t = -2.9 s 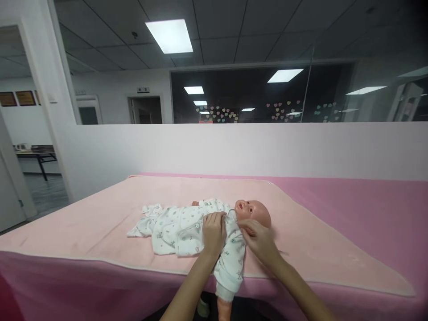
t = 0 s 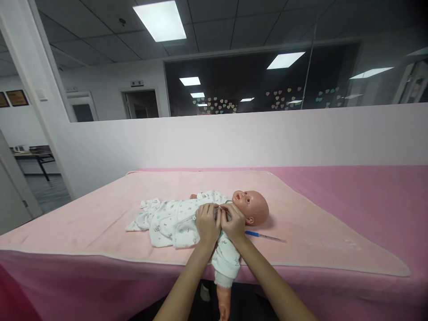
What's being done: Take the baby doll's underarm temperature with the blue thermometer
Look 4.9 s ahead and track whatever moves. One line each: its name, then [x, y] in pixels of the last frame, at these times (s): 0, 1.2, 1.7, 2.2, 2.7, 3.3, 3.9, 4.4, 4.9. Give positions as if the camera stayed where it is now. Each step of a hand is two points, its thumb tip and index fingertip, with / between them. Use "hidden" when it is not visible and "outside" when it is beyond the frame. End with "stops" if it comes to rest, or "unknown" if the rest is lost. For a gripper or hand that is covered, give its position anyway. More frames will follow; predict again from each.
left hand: [219, 210]/[219, 209] [205, 215]/[209, 212] [208, 217]/[210, 215] [208, 215]/[209, 214] [204, 214]/[208, 214] [208, 217]/[209, 215] [206, 215]/[207, 215] stops
right hand: [225, 211]/[219, 209] [228, 210]/[220, 205] [214, 216]/[208, 212] [213, 212]/[211, 214] [213, 215]/[209, 213] [214, 215]/[210, 216] [212, 213]/[209, 213] stops

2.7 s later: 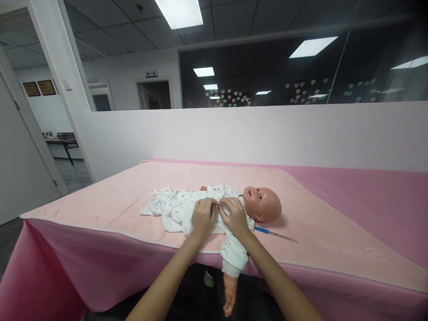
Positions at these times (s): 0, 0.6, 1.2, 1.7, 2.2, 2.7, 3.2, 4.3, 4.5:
left hand: [214, 205]/[217, 206] [218, 208]/[219, 207] [216, 206]/[216, 206] [215, 204]/[216, 204] [214, 207]/[217, 205] [201, 204]/[205, 205] [201, 210]/[206, 208] stops

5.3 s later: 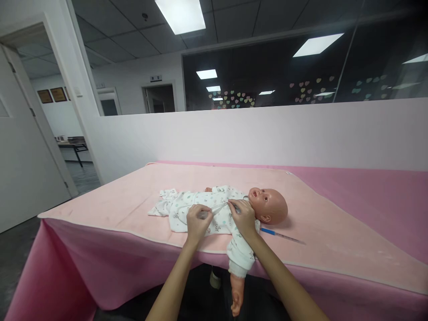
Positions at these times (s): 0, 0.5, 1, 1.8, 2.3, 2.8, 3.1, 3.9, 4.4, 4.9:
blue-tipped thermometer: [281, 235] [281, 235] [281, 235] [281, 235] [282, 234] [278, 225] [246, 192] hidden hidden hidden
left hand: [207, 213]/[210, 213] [207, 211]/[210, 210] [198, 211]/[200, 207] [238, 198]/[241, 199] [242, 203]/[240, 201] [222, 183]/[221, 188] [228, 177]/[224, 177] [208, 194]/[215, 185] [225, 184]/[222, 181] [224, 188]/[217, 191]
right hand: [231, 203]/[228, 203] [230, 203]/[228, 203] [238, 206]/[228, 204] [296, 238]/[294, 231] [297, 238]/[293, 238] [287, 237]/[282, 233] [250, 192]/[247, 193] [237, 187]/[237, 190] [263, 187]/[260, 188] [279, 189]/[261, 191]

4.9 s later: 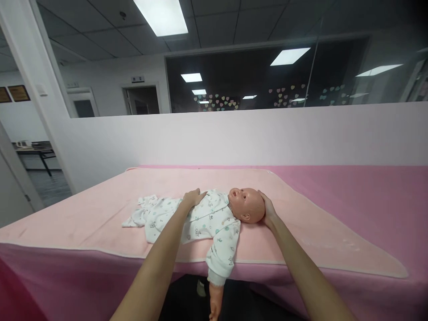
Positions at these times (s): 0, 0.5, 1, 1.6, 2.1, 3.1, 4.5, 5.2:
right hand: [258, 190]/[242, 193] [262, 192]/[250, 193] [260, 193]/[246, 194] [259, 193]/[246, 194] [262, 192]/[252, 192] [267, 197]/[263, 194] [258, 194]/[245, 193] [258, 195]/[246, 193]

